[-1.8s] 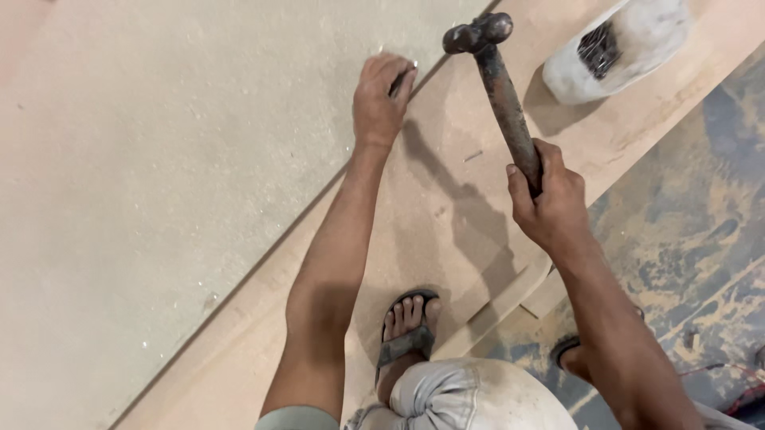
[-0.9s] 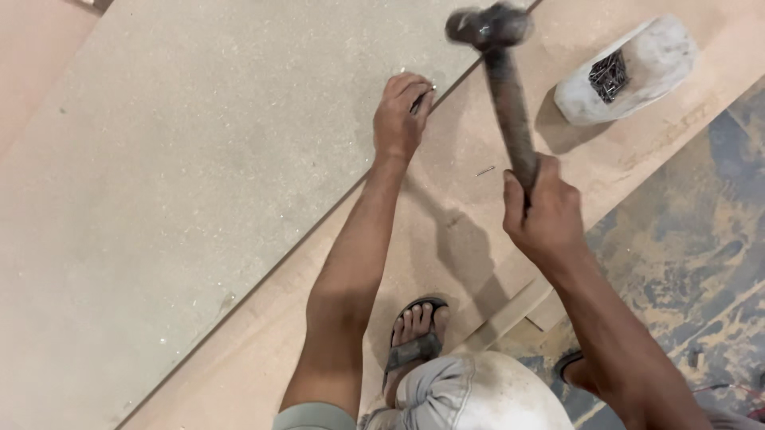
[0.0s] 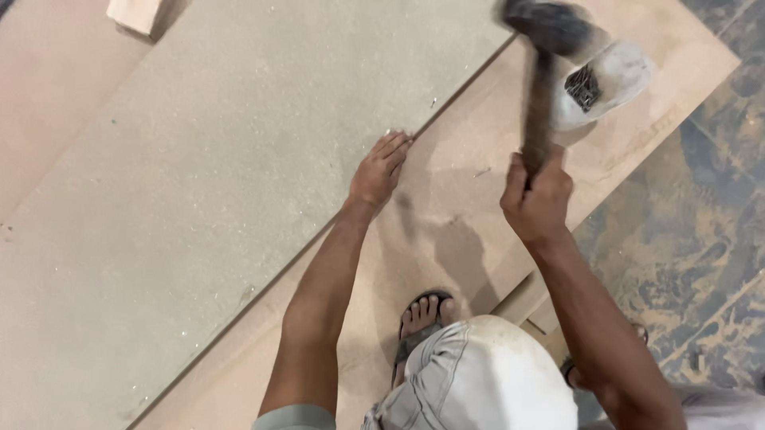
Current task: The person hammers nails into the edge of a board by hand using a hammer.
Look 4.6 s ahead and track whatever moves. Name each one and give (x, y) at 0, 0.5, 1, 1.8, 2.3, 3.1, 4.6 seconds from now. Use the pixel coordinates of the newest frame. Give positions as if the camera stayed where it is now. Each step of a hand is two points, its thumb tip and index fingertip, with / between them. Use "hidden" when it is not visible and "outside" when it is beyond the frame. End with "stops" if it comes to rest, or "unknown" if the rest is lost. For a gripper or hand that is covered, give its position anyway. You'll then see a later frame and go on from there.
ball-peen hammer: (539, 98) (468, 138) (495, 125) (505, 131) (474, 136) (523, 178) (527, 175)
small steel nail: (483, 172) (483, 172) (483, 172) (483, 172) hidden hidden (420, 87)
left hand: (402, 170)/(413, 147) (406, 170)/(414, 156) (407, 169)/(414, 151) (409, 171)/(416, 157) (406, 172)/(414, 157) (475, 191)/(479, 177) (418, 101)/(417, 89)
right hand: (505, 168)/(515, 167) (480, 176)/(495, 170) (488, 177)/(503, 171) (486, 181)/(501, 171) (479, 173)/(492, 167) (516, 198)/(526, 204) (514, 196)/(524, 202)

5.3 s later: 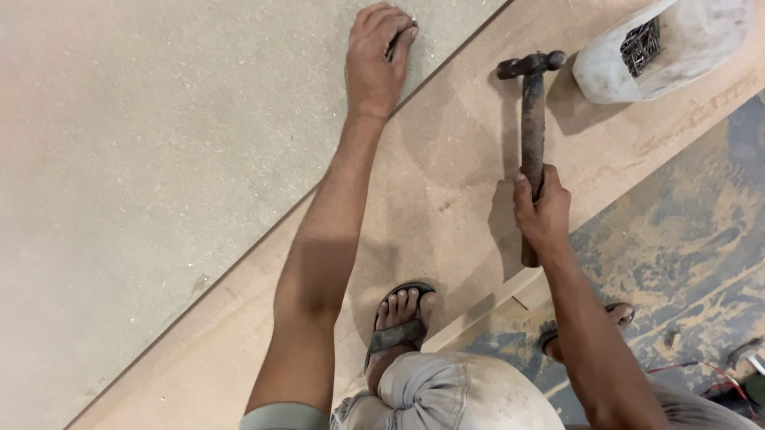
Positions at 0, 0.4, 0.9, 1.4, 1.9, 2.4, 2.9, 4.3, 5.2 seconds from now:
ball-peen hammer: (532, 143) (512, 61) (502, 31) (485, 46) (473, 57) (480, 84) (501, 47) (508, 77) (521, 69)
left hand: (414, 30)/(410, 23) (415, 33)/(413, 22) (413, 36)/(411, 24) (416, 41)/(413, 31) (408, 32)/(405, 24) (398, 111)/(404, 92) stops
right hand: (519, 174)/(527, 173) (527, 127)/(546, 112) (516, 120)/(541, 102) (503, 122)/(523, 108) (493, 119)/(517, 113) (496, 137)/(511, 122) (487, 137)/(506, 122) (475, 152)/(494, 139) (483, 150)/(504, 140)

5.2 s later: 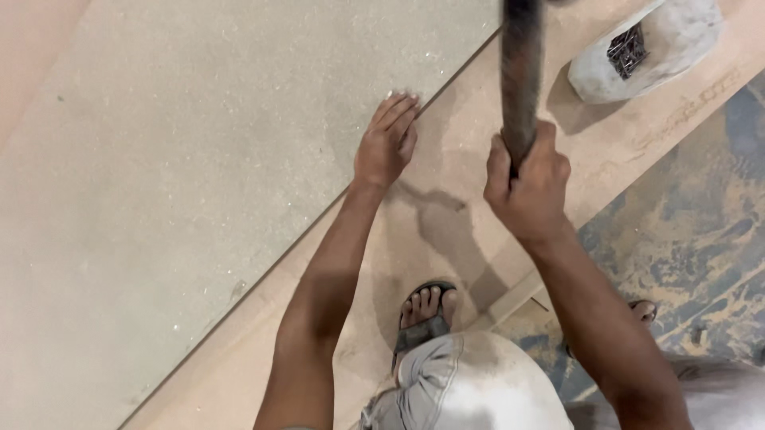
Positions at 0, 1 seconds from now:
left hand: (410, 126)/(417, 106) (498, 40)/(484, 29)
right hand: (493, 145)/(511, 135) outside

